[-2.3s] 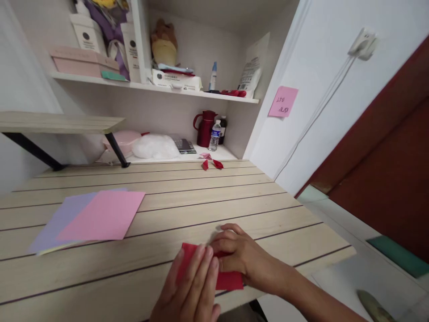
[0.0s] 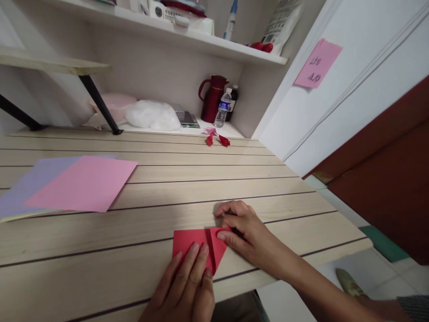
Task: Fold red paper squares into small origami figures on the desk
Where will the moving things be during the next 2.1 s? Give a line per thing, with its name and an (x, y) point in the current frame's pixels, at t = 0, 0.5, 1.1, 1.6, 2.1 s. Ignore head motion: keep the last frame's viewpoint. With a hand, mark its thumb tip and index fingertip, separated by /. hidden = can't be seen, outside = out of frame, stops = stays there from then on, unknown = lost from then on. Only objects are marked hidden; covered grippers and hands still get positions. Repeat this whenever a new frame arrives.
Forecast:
left hand: (201, 292)/(208, 274) (196, 295)/(207, 271) (198, 296)/(216, 261) stops
right hand: (219, 233)/(225, 239) (217, 239)/(231, 238) (217, 241)/(229, 235) (224, 234)/(230, 225) outside/(219, 254)

